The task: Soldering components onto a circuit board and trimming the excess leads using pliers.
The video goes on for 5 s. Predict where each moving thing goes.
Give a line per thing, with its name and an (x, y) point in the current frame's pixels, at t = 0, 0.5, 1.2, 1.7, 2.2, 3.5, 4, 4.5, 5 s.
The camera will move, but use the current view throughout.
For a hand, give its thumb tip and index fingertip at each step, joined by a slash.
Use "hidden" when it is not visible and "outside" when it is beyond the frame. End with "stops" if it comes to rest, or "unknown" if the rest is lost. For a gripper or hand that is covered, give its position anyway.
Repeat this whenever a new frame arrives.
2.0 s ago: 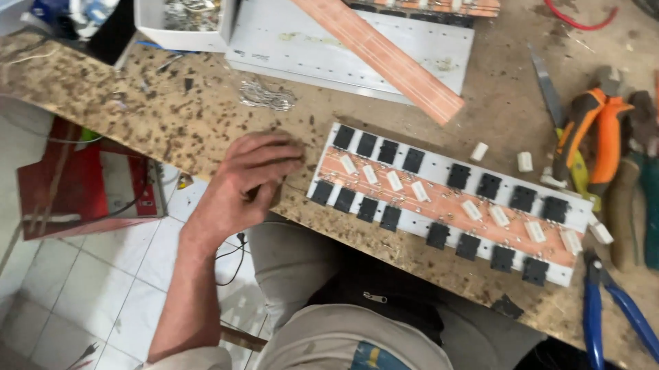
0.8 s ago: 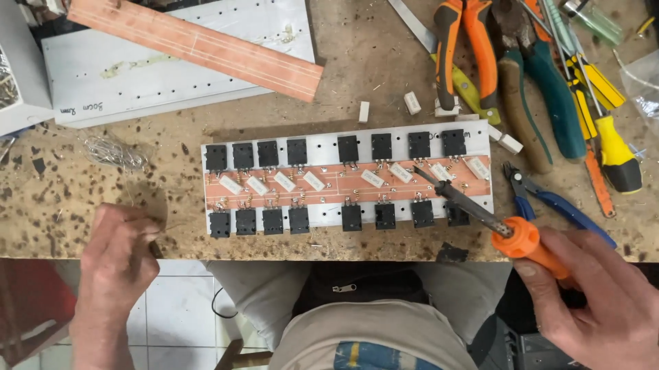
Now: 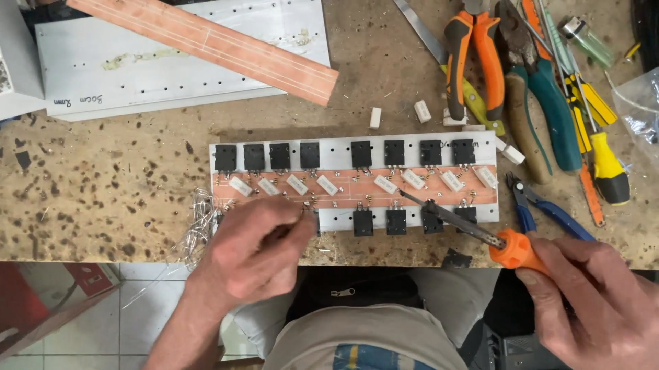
orange-handled soldering iron: (509, 248) (487, 250) stops
left hand: (301, 231)/(306, 230) (324, 254)/(322, 256) (325, 240)/(318, 249) (323, 238)/(320, 247) (326, 236)/(320, 245) (332, 228)/(319, 240) stops
right hand: (529, 273)/(542, 241) (511, 279)/(516, 244) (511, 284)/(518, 247) (503, 287)/(509, 254) (503, 289)/(502, 253) (502, 283)/(504, 253) (505, 292)/(505, 253) stops

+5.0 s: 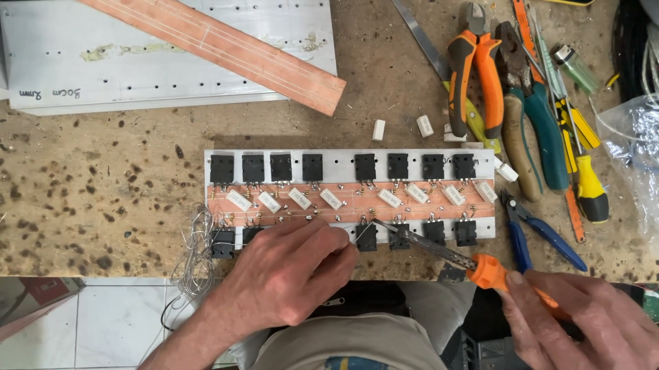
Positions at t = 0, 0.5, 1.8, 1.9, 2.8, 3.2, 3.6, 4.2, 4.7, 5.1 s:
orange-handled soldering iron: (484, 270) (483, 270) (485, 271) (491, 272) (498, 287) (473, 288) (459, 290) (482, 279) stops
coil of silver solder wire: (197, 255) (196, 254) (206, 255) (207, 256) outside (106, 158) (114, 163) stops
left hand: (348, 248)/(334, 260) (350, 242)/(336, 254) (352, 239)/(344, 248) (354, 239)/(347, 249) outside (134, 122)/(147, 123) (204, 154)/(197, 116) (367, 260)/(362, 256) (369, 251)/(350, 253) (353, 246)/(344, 252)
right hand: (502, 313)/(507, 273) (502, 311)/(505, 272) (503, 314)/(507, 275) (506, 312)/(514, 275) (517, 304)/(531, 279) (494, 304)/(499, 279) (482, 312)/(487, 279) (494, 303)/(505, 270) (497, 306)/(510, 270) (494, 301)/(512, 265)

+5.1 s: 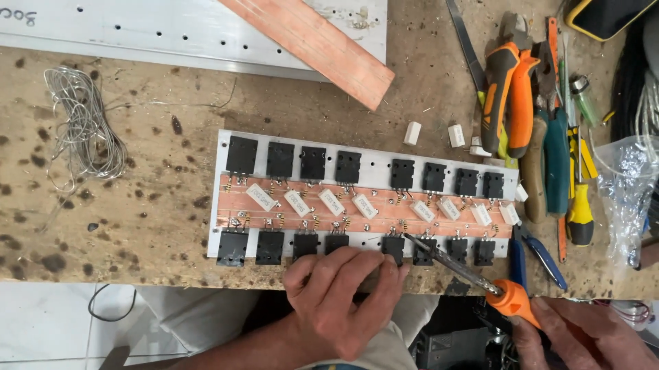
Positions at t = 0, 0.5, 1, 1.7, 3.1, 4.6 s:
orange-handled soldering iron: (506, 295) (505, 294) (507, 294) (509, 295) (513, 295) (558, 296)
right hand: (515, 318)/(539, 286) (517, 318)/(539, 285) (522, 317)/(540, 290) (522, 320)/(539, 293) (523, 321)/(538, 316) (560, 315)/(582, 306)

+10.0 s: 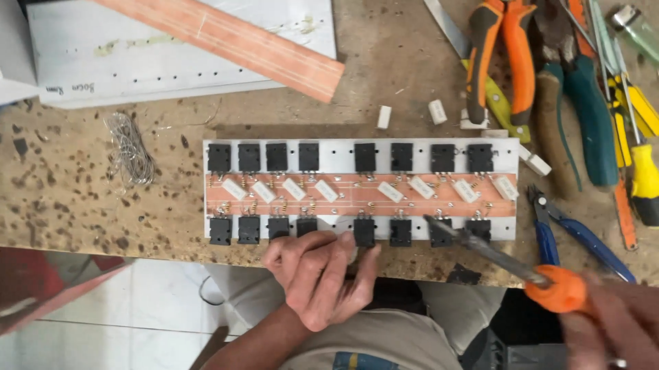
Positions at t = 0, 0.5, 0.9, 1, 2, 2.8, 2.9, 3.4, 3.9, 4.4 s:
orange-handled soldering iron: hidden (498, 286) (493, 282) (494, 281) (509, 280) (517, 280) (517, 281) (520, 282) (513, 282) (529, 285)
left hand: (373, 244)/(352, 237) (335, 241)/(324, 235) (341, 243)/(328, 238) (334, 240)/(324, 239) (316, 234)/(313, 232) (317, 235)/(312, 233) (316, 234)/(310, 232) (324, 236)/(315, 233) (313, 232)/(309, 232) (309, 230)/(307, 231)

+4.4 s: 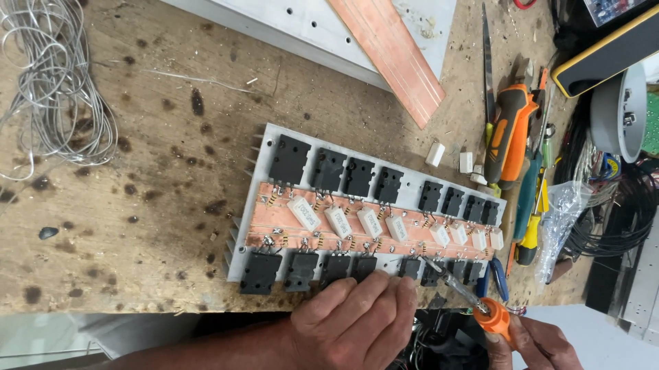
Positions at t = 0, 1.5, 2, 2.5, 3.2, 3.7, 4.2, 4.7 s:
orange-handled soldering iron: (490, 313) (498, 319) (508, 318) (506, 321) (503, 323) (505, 325) (512, 329) (518, 324)
left hand: (416, 286)/(412, 287) (426, 290)/(418, 291) (425, 288)/(421, 292) (423, 287)/(421, 289) (425, 288)/(422, 289) (425, 288)/(424, 291) (427, 289)/(425, 291) (433, 302)/(429, 294)
right hand: (491, 329)/(507, 309) (511, 326)/(501, 350) (520, 327)/(518, 353) (518, 331)/(515, 351) (516, 330)/(508, 351) (520, 333)/(505, 341) (528, 335)/(513, 338) (532, 330)/(521, 354)

